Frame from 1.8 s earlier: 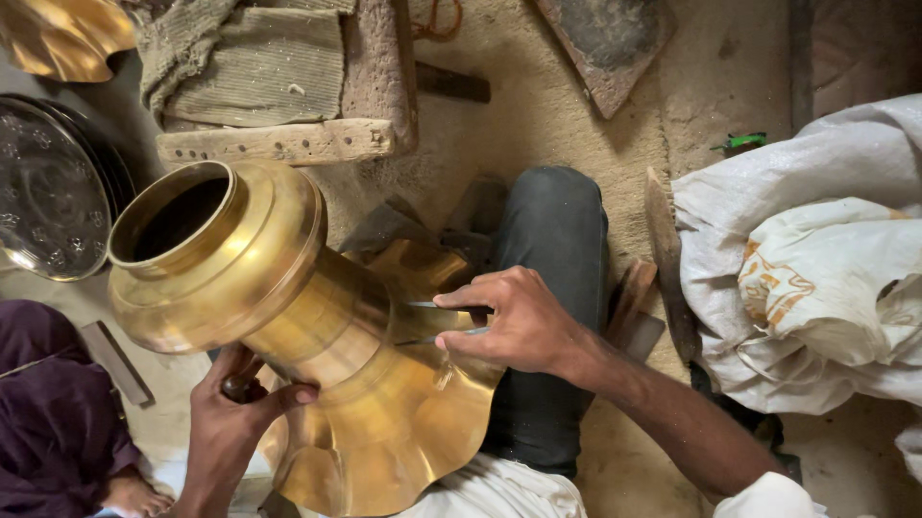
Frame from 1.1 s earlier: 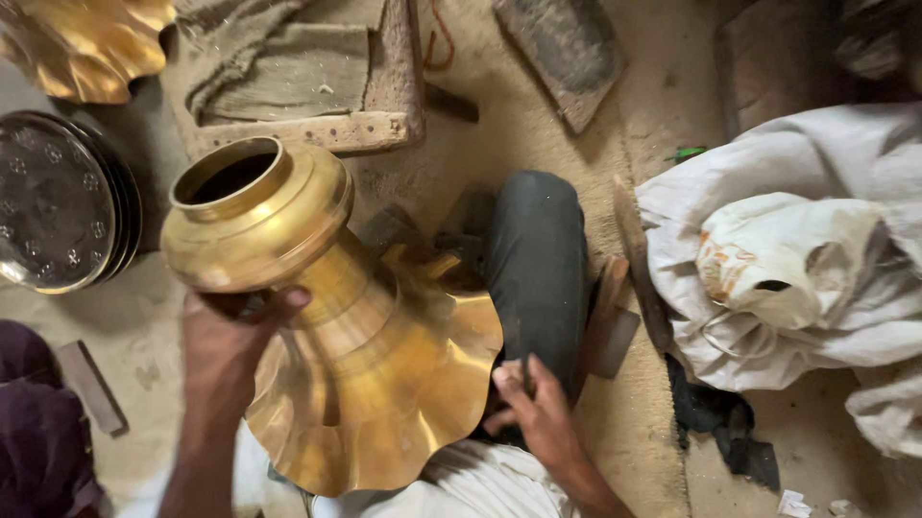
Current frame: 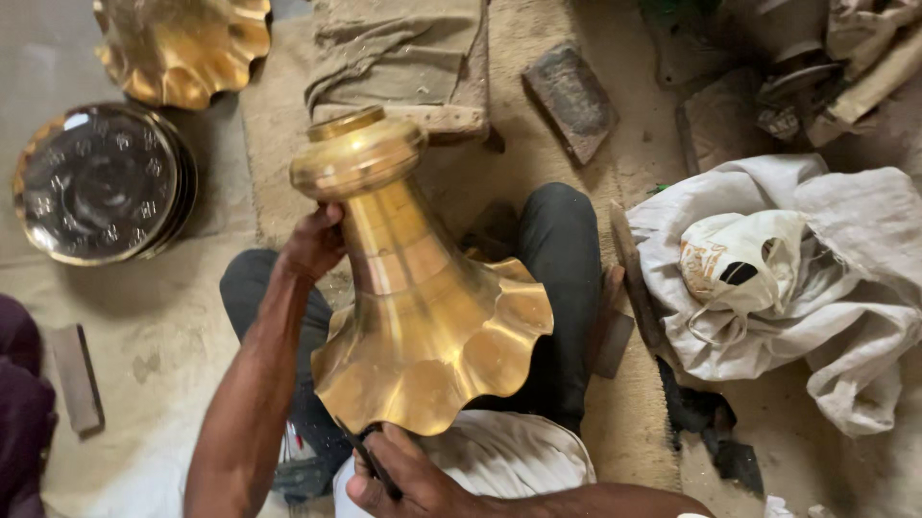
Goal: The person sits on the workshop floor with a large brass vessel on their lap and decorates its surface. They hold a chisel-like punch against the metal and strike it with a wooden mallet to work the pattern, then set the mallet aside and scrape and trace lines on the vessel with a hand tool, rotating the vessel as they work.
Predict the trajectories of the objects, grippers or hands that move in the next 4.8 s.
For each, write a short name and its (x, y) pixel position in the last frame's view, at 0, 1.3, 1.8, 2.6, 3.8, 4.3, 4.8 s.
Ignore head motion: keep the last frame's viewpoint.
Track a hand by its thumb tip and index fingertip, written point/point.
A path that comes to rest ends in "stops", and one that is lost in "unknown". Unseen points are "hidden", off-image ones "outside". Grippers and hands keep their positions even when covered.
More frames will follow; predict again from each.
black metal divider tool: (367, 458) (523, 265) (521, 264) (496, 278) stops
left hand: (349, 176)/(381, 176) (423, 297)/(332, 243) (424, 297)/(336, 243) (416, 303)/(333, 246) (418, 301)/(339, 236) (417, 301)/(339, 236) (409, 302)/(337, 240)
right hand: (351, 484)/(363, 474) (522, 286)/(517, 240) (522, 284)/(514, 239) (529, 314)/(483, 284) (529, 306)/(478, 285) stops

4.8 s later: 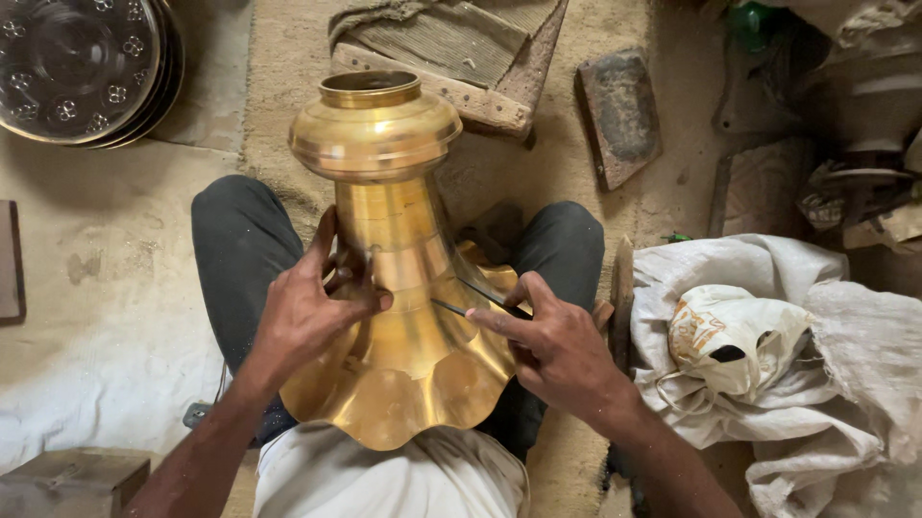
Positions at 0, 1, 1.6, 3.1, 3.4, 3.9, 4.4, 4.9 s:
large brass vessel with fluted rim: (401, 259) (391, 265) (383, 259) (362, 269) (359, 265) (356, 267) (357, 271) (344, 270)
black metal divider tool: (487, 305) (595, 336) (536, 295) (411, 341) (406, 335) (412, 329) (390, 322) (371, 310)
small dark pen-like tool: (337, 269) hidden hidden (329, 243) (330, 242) (329, 242) (284, 253) (252, 276)
left hand: (388, 302)/(326, 208) (300, 393)/(301, 352) (278, 421)/(281, 379) (396, 336)/(339, 212) (397, 336)/(336, 211) (392, 330)/(334, 210) (316, 330)/(319, 235) (286, 328)/(280, 260)
right hand: (516, 340)/(468, 310) (568, 355)/(604, 325) (525, 306)/(555, 281) (409, 368)/(425, 315) (404, 368)/(418, 315) (412, 366)/(419, 309) (424, 343)/(385, 316) (416, 329)/(364, 308)

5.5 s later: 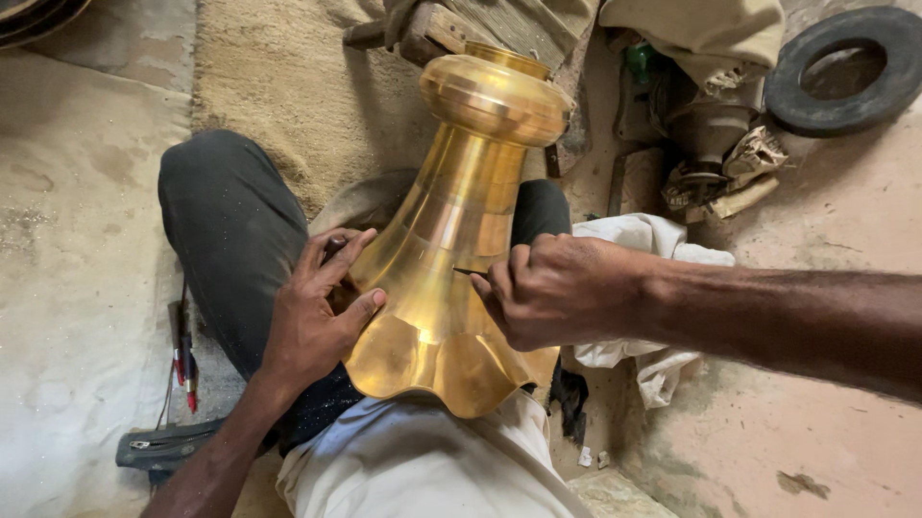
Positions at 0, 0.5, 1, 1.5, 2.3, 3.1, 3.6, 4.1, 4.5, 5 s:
large brass vessel with fluted rim: (455, 237) (459, 235) (462, 232) (460, 230) (455, 230) (466, 236) (450, 235) (490, 225) (484, 261) (465, 248)
black metal divider tool: (481, 273) (496, 259) (527, 259) (543, 273) (540, 284) (562, 279) (567, 327) (569, 430) (566, 394) (568, 340)
left hand: (385, 298)/(370, 230) (385, 299)/(371, 232) (387, 297)/(379, 233) (384, 294)/(380, 237) (385, 293)/(380, 239) (396, 295)/(388, 233) (487, 171)/(421, 173) (518, 100)/(482, 81) (470, 134)/(479, 121) (421, 132)/(360, 112)
right hand: (512, 288)/(485, 259) (537, 262)/(482, 247) (543, 292)/(513, 246) (536, 297)/(536, 248) (535, 294)/(542, 276) (560, 300)/(567, 279) (539, 321)/(550, 323) (534, 426)/(555, 397) (533, 389)/(542, 384) (543, 350)/(558, 346)

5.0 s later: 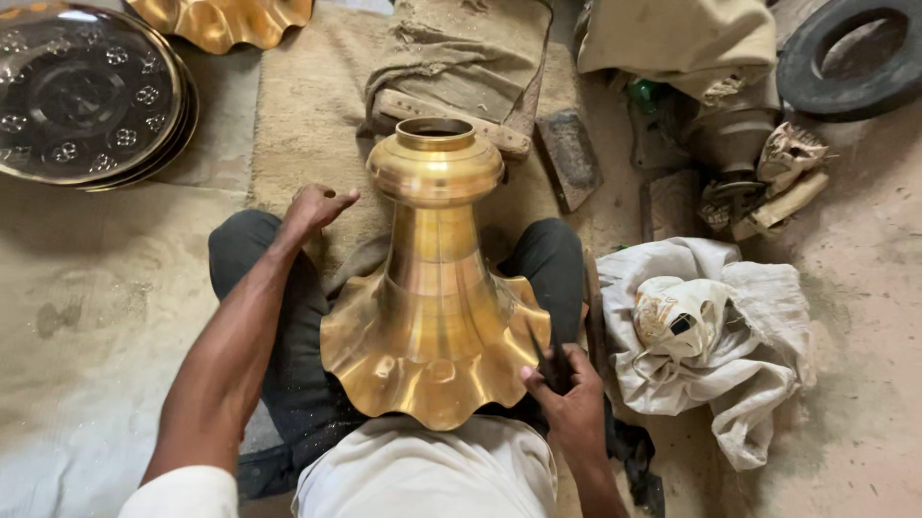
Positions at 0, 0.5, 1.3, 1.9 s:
large brass vessel with fluted rim: (436, 276) (437, 273) (444, 234) (443, 232)
black metal divider tool: (550, 360) (544, 406) (557, 334) (516, 285)
left hand: (386, 184)/(348, 180) (441, 214)/(437, 176) (460, 216)/(393, 158) (475, 277)/(408, 190)
right hand: (524, 370)/(542, 367) (514, 405)/(535, 401) (534, 340)/(549, 322) (509, 298)/(524, 259)

